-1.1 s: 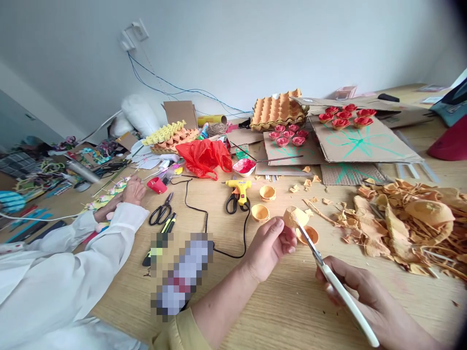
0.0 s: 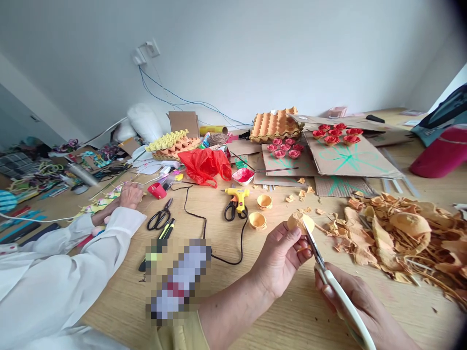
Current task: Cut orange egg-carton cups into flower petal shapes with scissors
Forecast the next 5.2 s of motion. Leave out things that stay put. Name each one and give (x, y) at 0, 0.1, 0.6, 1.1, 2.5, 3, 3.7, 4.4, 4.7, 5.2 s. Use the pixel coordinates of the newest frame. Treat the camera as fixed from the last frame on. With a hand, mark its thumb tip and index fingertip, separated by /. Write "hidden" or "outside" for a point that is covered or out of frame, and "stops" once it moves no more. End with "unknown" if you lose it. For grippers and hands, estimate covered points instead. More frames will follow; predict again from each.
orange egg-carton cup with petal cuts: (300, 223) (303, 221) (306, 220) (304, 222) (287, 213) (285, 215) (303, 222) (330, 228) (326, 225) (325, 226)
left hand: (301, 229)/(298, 235) (304, 227)/(300, 234) (308, 224)/(306, 230) (327, 235)/(311, 237) (282, 209)/(280, 213) (279, 201)/(278, 209) (284, 203)/(297, 220) (335, 247)/(327, 244) (332, 243)/(324, 242) (331, 241)/(324, 244)
right hand: (318, 285)/(328, 305) (321, 285)/(330, 304) (324, 282)/(331, 302) (320, 285)/(330, 305) (318, 291)/(322, 305) (324, 286)/(317, 297) (318, 291)/(317, 298) (327, 280)/(317, 268) stops

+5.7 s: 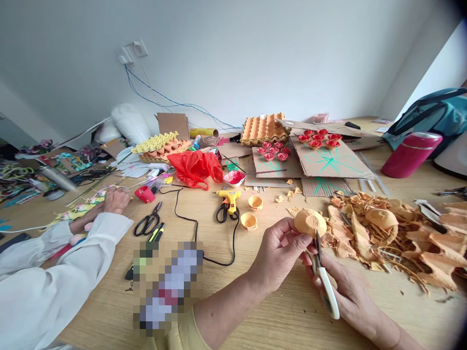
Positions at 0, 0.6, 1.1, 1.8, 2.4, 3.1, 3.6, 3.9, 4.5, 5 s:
orange egg-carton cup with petal cuts: (310, 223) (303, 220) (295, 222) (299, 221) (283, 209) (291, 219) (298, 216) (299, 217) (302, 218) (303, 219)
left hand: (315, 236)/(310, 241) (308, 229)/(304, 234) (313, 233)/(303, 235) (315, 235)/(304, 235) (276, 209)/(278, 215) (279, 210)/(290, 221) (303, 226)/(299, 231) (305, 227)/(301, 232) (309, 232)/(302, 234) (309, 233)/(304, 234)
right hand: (312, 276)/(304, 268) (315, 275)/(314, 284) (310, 275)/(314, 287) (310, 277)/(316, 288) (309, 279)/(309, 288) (307, 277)/(306, 284) (308, 273)/(308, 280) (309, 274)/(310, 282) (308, 274)/(305, 275) (309, 273)/(309, 278)

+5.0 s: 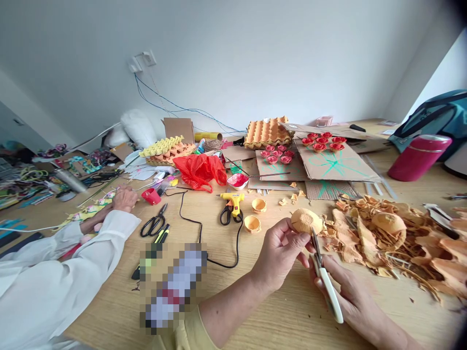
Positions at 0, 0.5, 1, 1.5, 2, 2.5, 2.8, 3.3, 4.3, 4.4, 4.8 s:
white-handled scissors: (323, 274) (323, 273) (324, 273) (324, 272) (324, 276) (325, 278) (325, 278) (325, 282) (340, 257) (341, 251) (349, 241)
orange egg-carton cup with petal cuts: (306, 222) (307, 222) (307, 222) (305, 222) (302, 224) (302, 225) (301, 226) (301, 226) (304, 228) (306, 232) (318, 254)
left hand: (313, 235)/(308, 237) (315, 236)/(309, 238) (314, 236)/(308, 237) (312, 233)/(306, 236) (322, 240)/(309, 238) (323, 242)/(310, 241) (323, 243)/(309, 241) (320, 241)/(310, 242) (305, 226)/(299, 232) (308, 228)/(303, 235) (319, 242)/(316, 249)
right hand: (314, 277)/(314, 282) (314, 277)/(312, 279) (315, 277)/(311, 277) (317, 275)/(318, 281) (317, 279)/(320, 287) (317, 279)/(317, 285) (318, 282)/(319, 288) (317, 284)/(317, 291) (331, 267)/(321, 263) (332, 266)/(321, 256) (330, 256)/(326, 242)

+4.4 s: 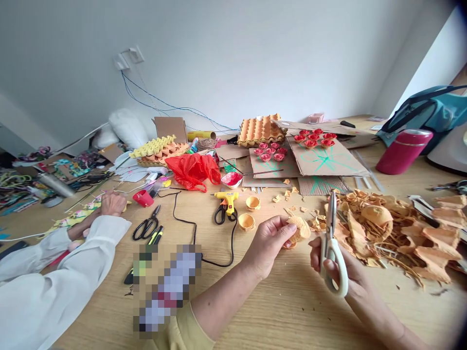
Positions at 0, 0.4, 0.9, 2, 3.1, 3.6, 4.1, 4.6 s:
white-handled scissors: (331, 246) (339, 236) (345, 234) (314, 261) (316, 263) (317, 264) (315, 266) (317, 269)
orange egg-carton cup with petal cuts: (298, 228) (310, 250) (316, 247) (286, 213) (291, 216) (291, 216) (289, 219) (288, 220)
left hand: (299, 225)/(295, 232) (310, 238)/(308, 245) (314, 245)/(312, 250) (285, 218)/(286, 217) (287, 221)/(290, 220) (287, 220)/(289, 222) (303, 228)/(295, 229) (304, 230)/(296, 230)
right hand: (323, 260)/(313, 252) (322, 251)/(318, 238) (327, 248)/(325, 236) (304, 267)/(311, 274) (306, 270)/(306, 268) (307, 268)/(311, 276) (308, 268)/(316, 281) (309, 271)/(315, 282)

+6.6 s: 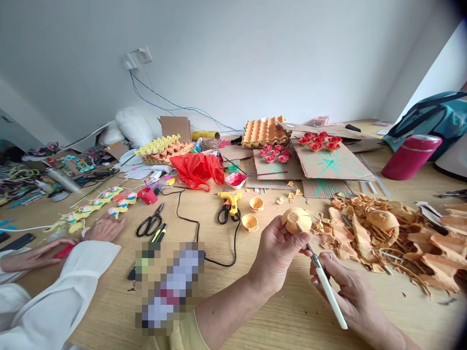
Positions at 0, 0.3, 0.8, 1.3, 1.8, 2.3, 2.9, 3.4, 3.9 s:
white-handled scissors: (320, 274) (321, 275) (321, 274) (320, 270) (332, 253) (334, 248) (332, 246) (330, 245) (330, 234)
orange egg-carton cup with petal cuts: (296, 221) (296, 220) (296, 220) (287, 208) (301, 211) (281, 221) hidden hidden (280, 232)
orange egg-carton cup: hidden hidden hidden (293, 242) (293, 242) (293, 242) (293, 242) (296, 243) (312, 256)
orange egg-carton cup: hidden hidden hidden (293, 245) (293, 245) (293, 245) (293, 245) (296, 247) (313, 261)
left hand: (313, 234)/(301, 232) (313, 233)/(300, 232) (313, 231)/(301, 231) (289, 215)/(287, 215) (286, 223)/(285, 218) (270, 225)/(270, 219) (282, 242)/(284, 237) (302, 257)/(300, 237) (327, 281)/(312, 249)
right hand: (312, 274)/(318, 286) (312, 275)/(319, 286) (312, 274)/(322, 290) (313, 272)/(319, 283) (324, 264)/(320, 263) (327, 256)/(334, 259) (325, 256)/(329, 256) (323, 256)/(328, 257) (321, 255)/(324, 250)

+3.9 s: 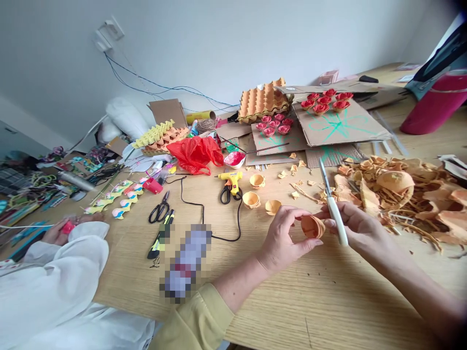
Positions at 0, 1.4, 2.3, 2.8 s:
white-handled scissors: (331, 202) (350, 197) (341, 204) (326, 218)
orange egg-carton cup: (312, 226) (312, 206) (299, 205) (299, 205)
orange egg-carton cup: (313, 229) (310, 232) (294, 216) (286, 212)
left hand: (327, 247)/(313, 218) (318, 244)/(315, 222) (303, 227)/(296, 202) (302, 224)/(290, 201)
right hand: (321, 224)/(326, 218) (328, 210)/(333, 207) (331, 219)/(328, 214) (321, 227)/(318, 232)

